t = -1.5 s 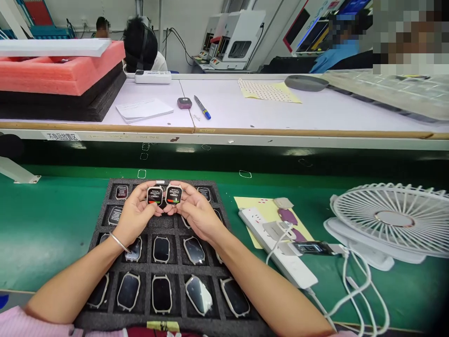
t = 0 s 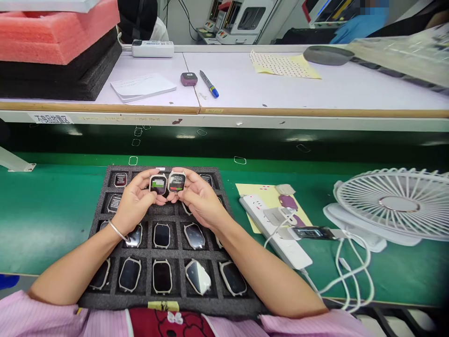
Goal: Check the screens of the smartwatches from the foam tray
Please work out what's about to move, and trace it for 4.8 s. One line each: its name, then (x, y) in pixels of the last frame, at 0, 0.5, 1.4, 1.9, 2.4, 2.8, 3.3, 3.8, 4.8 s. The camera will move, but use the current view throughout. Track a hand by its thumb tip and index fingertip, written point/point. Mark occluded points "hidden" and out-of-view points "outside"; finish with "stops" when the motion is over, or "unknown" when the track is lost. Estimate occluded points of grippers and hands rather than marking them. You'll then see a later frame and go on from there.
silver-framed smartwatch: (158, 184) (160, 187) (152, 136) (138, 104) (144, 102) (150, 169) (155, 185) stops
silver-framed smartwatch: (177, 183) (178, 184) (183, 133) (190, 98) (203, 96) (182, 167) (176, 185) stops
left hand: (160, 193)/(158, 172) (160, 190)/(160, 174) (152, 153)/(152, 111) (156, 132)/(140, 59) (169, 128)/(146, 57) (161, 186)/(153, 147) (162, 191)/(157, 171) (161, 188)/(158, 174) (158, 190)/(155, 173)
right hand: (174, 193)/(172, 172) (171, 187)/(173, 174) (191, 114)/(177, 112) (190, 127)/(183, 66) (197, 125)/(191, 63) (183, 185)/(176, 148) (175, 191)/(172, 173) (174, 191)/(172, 174) (177, 194)/(175, 172)

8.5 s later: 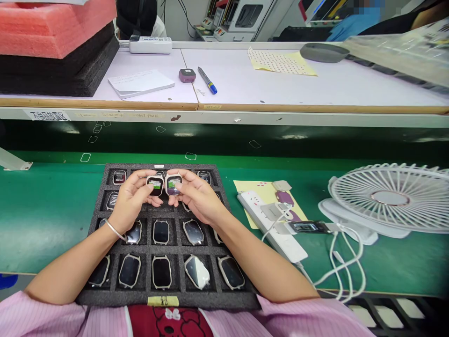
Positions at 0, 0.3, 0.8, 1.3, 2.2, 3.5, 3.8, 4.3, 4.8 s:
left hand: (156, 184)/(154, 174) (158, 190)/(154, 175) (160, 186)/(155, 179) (159, 190)/(154, 173) (159, 184)/(153, 175) (159, 189)/(151, 174) (157, 193)/(150, 171) (158, 195)/(151, 170) (159, 185)/(153, 180)
right hand: (172, 184)/(168, 174) (170, 189)/(167, 175) (171, 184)/(167, 180) (169, 189)/(168, 175) (172, 183)/(169, 172) (167, 191)/(170, 176) (170, 194)/(171, 172) (170, 193)/(172, 171) (173, 181)/(174, 175)

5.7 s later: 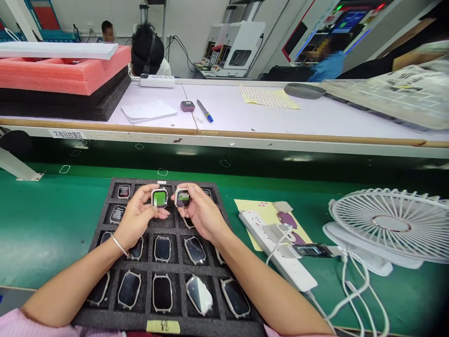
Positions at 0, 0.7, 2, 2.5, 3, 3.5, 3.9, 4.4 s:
silver-framed smartwatch: (159, 198) (151, 201) (156, 200) (148, 197) (142, 214) stops
silver-framed smartwatch: (182, 198) (180, 199) (179, 205) (176, 203) (163, 216) stops
silver-framed smartwatch: (189, 222) (189, 222) (189, 222) (189, 222) (189, 222) (189, 222) (200, 225) (146, 188)
silver-framed smartwatch: hidden hidden hidden hidden (215, 220) (215, 220) (211, 218) (188, 197)
left hand: (162, 207)/(158, 188) (163, 201)/(156, 193) (161, 214)/(158, 190) (153, 210)/(151, 190) (144, 224)/(146, 207) (188, 219)/(182, 217) (197, 226)/(196, 222) (162, 192)/(154, 179)
right hand: (187, 184)/(179, 188) (179, 194)/(174, 189) (174, 199)/(174, 195) (175, 203)/(172, 192) (163, 225)/(157, 207) (211, 203)/(211, 208) (207, 218)/(210, 216) (187, 191)/(187, 189)

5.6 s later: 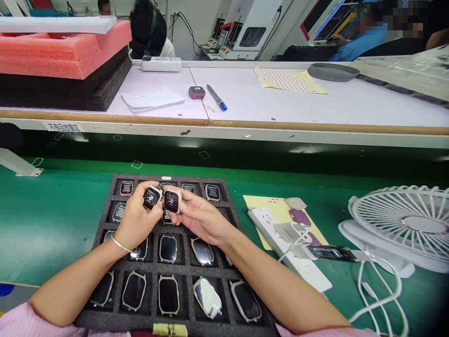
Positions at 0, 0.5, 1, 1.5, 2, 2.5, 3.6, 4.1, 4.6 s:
silver-framed smartwatch: (151, 197) (152, 198) (152, 198) (152, 198) (153, 198) (153, 198) (159, 198) (162, 201) (162, 202)
right hand: (178, 204)/(165, 189) (178, 206)/(164, 191) (180, 207)/(166, 192) (180, 206)/(167, 190) (180, 207)/(166, 191) (179, 207)/(166, 191) (180, 200)/(174, 185) (177, 206)/(172, 191) (176, 207)/(172, 191)

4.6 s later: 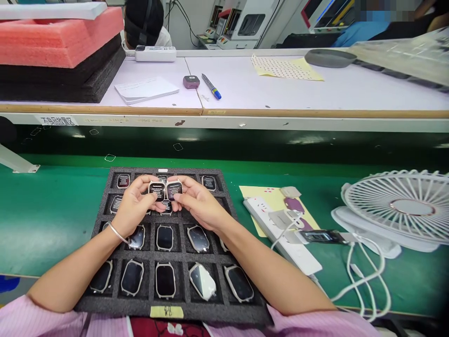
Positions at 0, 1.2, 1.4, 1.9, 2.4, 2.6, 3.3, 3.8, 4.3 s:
silver-framed smartwatch: (156, 191) (159, 191) (159, 193) (157, 191) (157, 189) (155, 186) (151, 186) (148, 186) (152, 188)
silver-framed smartwatch: (175, 190) (177, 189) (177, 190) (175, 190) (175, 189) (177, 186) (213, 293) (187, 184) (176, 187)
right hand: (171, 197)/(167, 182) (171, 190)/(170, 182) (170, 190)/(170, 182) (172, 195)/(169, 182) (171, 197)/(169, 181) (174, 194)/(171, 176) (198, 333)/(189, 275) (195, 198)/(183, 171) (177, 193)/(172, 174)

